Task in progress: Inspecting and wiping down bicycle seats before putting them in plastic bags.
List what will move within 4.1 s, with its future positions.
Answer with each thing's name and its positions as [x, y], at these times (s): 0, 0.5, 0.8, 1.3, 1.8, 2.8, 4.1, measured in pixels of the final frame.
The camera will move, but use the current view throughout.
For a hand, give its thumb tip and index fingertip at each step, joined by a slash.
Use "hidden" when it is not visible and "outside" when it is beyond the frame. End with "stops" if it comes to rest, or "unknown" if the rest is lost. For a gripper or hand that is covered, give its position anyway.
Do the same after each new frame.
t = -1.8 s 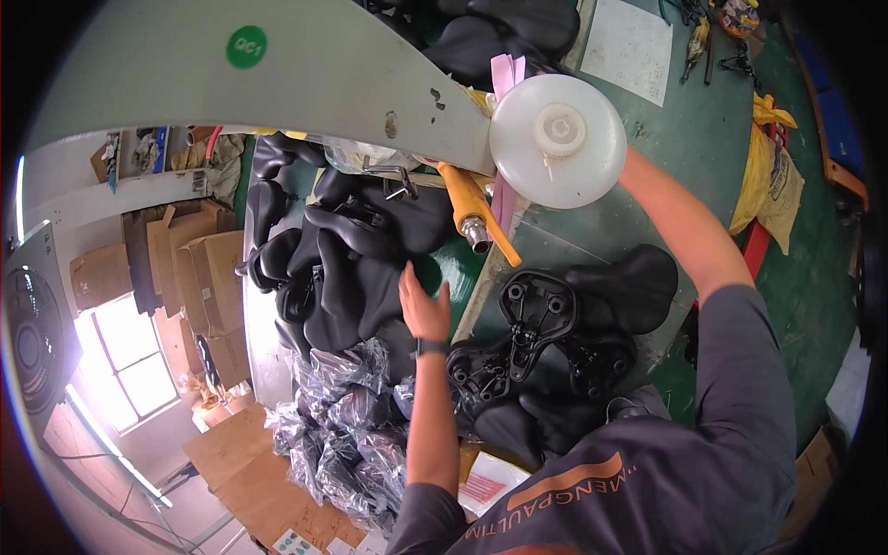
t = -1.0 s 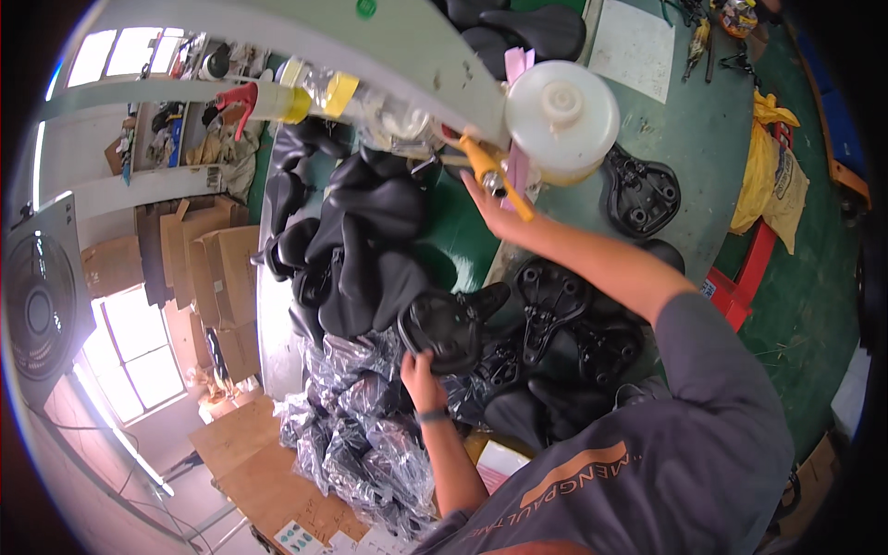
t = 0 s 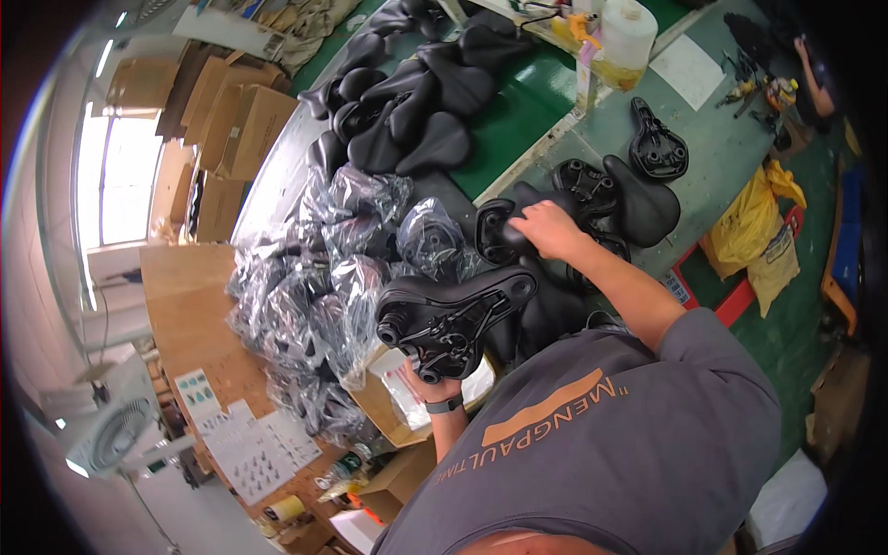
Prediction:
wide black bicycle seat: [447, 322] [406, 407] [367, 421] [344, 508] [329, 532] [340, 515] [329, 536]
left hand: [404, 356]/[416, 327] [402, 382]/[406, 363] [463, 469]/[446, 428] [334, 437]/[333, 406] [341, 495]/[320, 466] [370, 456]/[348, 434] [372, 495]/[336, 485]
right hand: [536, 239]/[524, 229] [495, 382]/[471, 334] [470, 384]/[463, 373] [439, 482]/[423, 490] [397, 482]/[398, 499] [424, 479]/[436, 479] [422, 502]/[438, 499]

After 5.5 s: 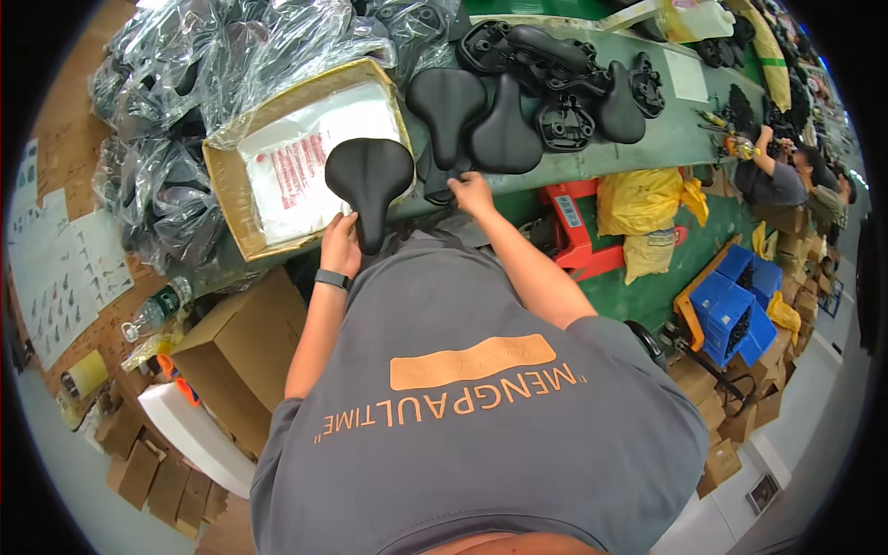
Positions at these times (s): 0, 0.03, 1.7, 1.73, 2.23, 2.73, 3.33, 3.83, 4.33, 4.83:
wide black bicycle seat: [369, 180] [364, 182] [442, 130] stops
folded gray cloth: [441, 187] [438, 187] [690, 52] [702, 52] [714, 10] [714, 10] [713, 10] [713, 9] [711, 8] [604, 66]
left hand: [350, 215]/[342, 211] [349, 214]/[343, 209] [656, 23]/[650, 18] [662, 23]/[656, 16] [682, 20]/outside [682, 18]/outside [680, 18]/outside [682, 17]/outside [677, 23]/outside [438, 165]/[433, 152]
right hand: [435, 186]/[449, 185] [444, 178]/[461, 174] [713, 61]/[706, 59] [727, 62]/[721, 60] [701, 18]/[711, 6] [702, 16]/[710, 6] [699, 14]/[712, 5] [698, 13]/[710, 4] [696, 16]/[710, 4] [632, 71]/[613, 60]

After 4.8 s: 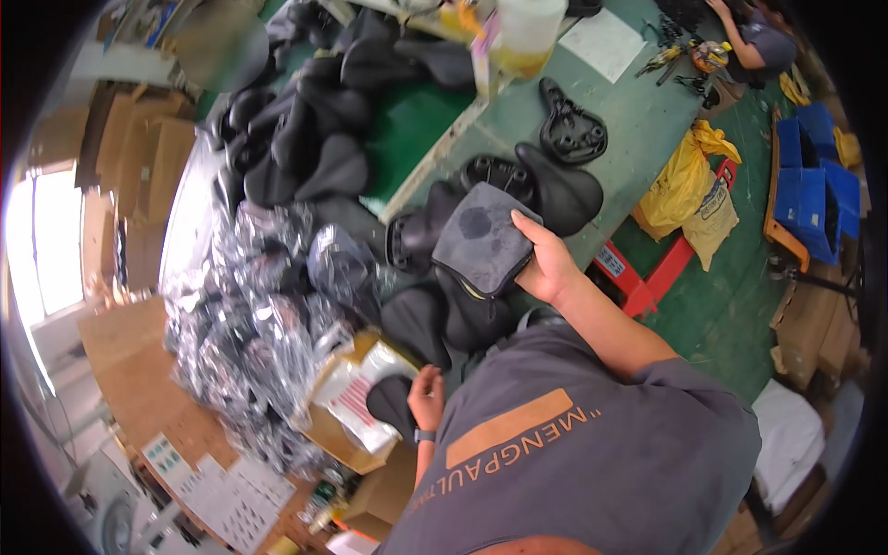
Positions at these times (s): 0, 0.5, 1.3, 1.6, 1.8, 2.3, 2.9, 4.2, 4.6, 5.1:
wide black bicycle seat: [393, 402] [376, 418] [364, 443] [364, 441] stops
folded gray cloth: [486, 239] [425, 333] [405, 362] [407, 366] [404, 384] [412, 357] [409, 361] [412, 375] stops
left hand: [438, 375]/[431, 364] [413, 405]/[388, 411] [400, 412]/[419, 413] [397, 410]/[417, 412] [397, 413]/[415, 414] [396, 410]/[416, 411] stops
right hand: [517, 211]/[494, 209] [428, 319]/[411, 314] [399, 371]/[402, 360] [404, 375]/[406, 366] [406, 394]/[406, 385] [417, 368]/[415, 359] [419, 371]/[416, 366] [412, 383]/[411, 379] stops

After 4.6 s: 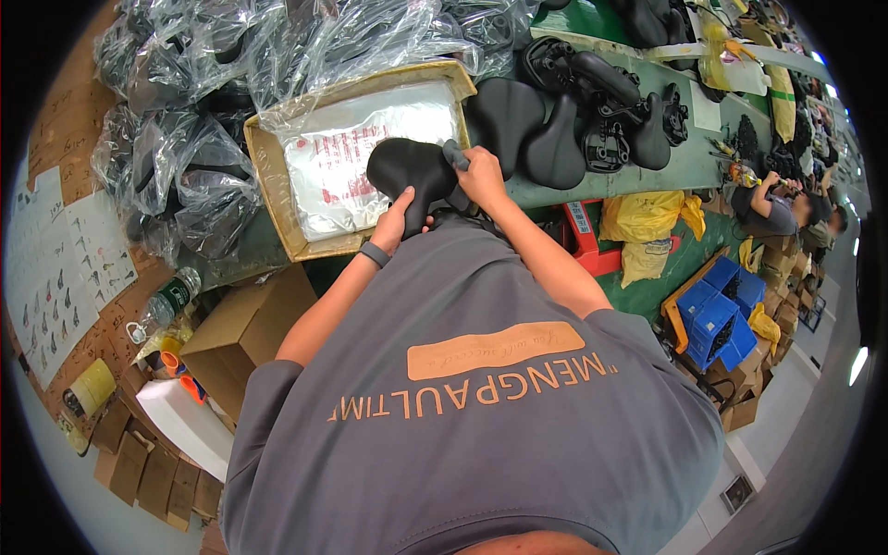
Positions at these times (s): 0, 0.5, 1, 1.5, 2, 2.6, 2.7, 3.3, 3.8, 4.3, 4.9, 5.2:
wide black bicycle seat: [411, 175] [412, 174] [406, 176] [408, 174] [407, 176] [436, 141] [460, 141] [613, 138] [643, 166] [630, 157] [574, 193] [532, 154]
folded gray cloth: [457, 160] [454, 159] [431, 179] [420, 147] [435, 138] [600, 199] [624, 199] [687, 156] stops
clear plastic bag with red print: hidden hidden hidden hidden hidden hidden hidden [390, 165] [390, 165] [390, 165] [369, 158] [364, 159]
left hand: [411, 187]/[424, 202] [411, 184]/[427, 203] [407, 188]/[423, 204] [386, 182]/[418, 196] [381, 184]/[411, 199] [396, 186]/[443, 206] [419, 184]/[463, 206] [570, 179]/[611, 201] [580, 217]/[616, 214] [569, 235]/[577, 208] [433, 149]/[429, 153] [409, 139]/[409, 143]
right hand: [456, 169]/[459, 164] [458, 166]/[458, 158] [433, 188]/[432, 178] [420, 151]/[424, 142] [436, 138]/[443, 129] [638, 211]/[634, 202] [659, 213]/[656, 205] [707, 149]/[699, 123] [676, 200]/[696, 113] [585, 212]/[596, 165] [579, 261]/[557, 229] [534, 199]/[530, 193]

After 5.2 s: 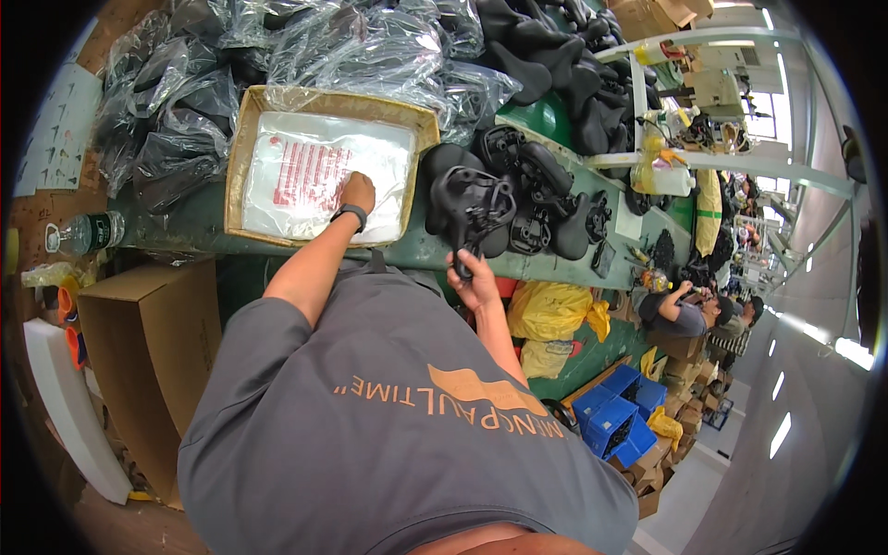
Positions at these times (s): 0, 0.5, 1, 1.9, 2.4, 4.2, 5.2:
wide black bicycle seat: [472, 211] [381, 197] [409, 125] hidden hidden hidden hidden
black bicycle seat: [441, 169] [441, 169] [441, 169] [443, 186] [486, 196] hidden [119, 82]
black bicycle seat: [489, 224] [489, 224] [489, 224] [489, 224] hidden [478, 226] [451, 208]
clear plastic bag with red print: [322, 176] [319, 170] [404, 128] hidden hidden hidden hidden
clear plastic bag with red print: hidden hidden [313, 153] [324, 176] [320, 178] hidden [119, 82]
left hand: [366, 176]/[363, 181] [366, 167]/[368, 168] [316, 205]/[333, 215] [403, 173]/[397, 170] [389, 187]/[379, 188] unknown
right hand: [464, 250]/[460, 246] [401, 237]/[410, 200] [419, 183]/[417, 162] [402, 224]/[429, 226] [512, 238]/[480, 237] [482, 187]/[506, 199] [435, 241]/[441, 234]

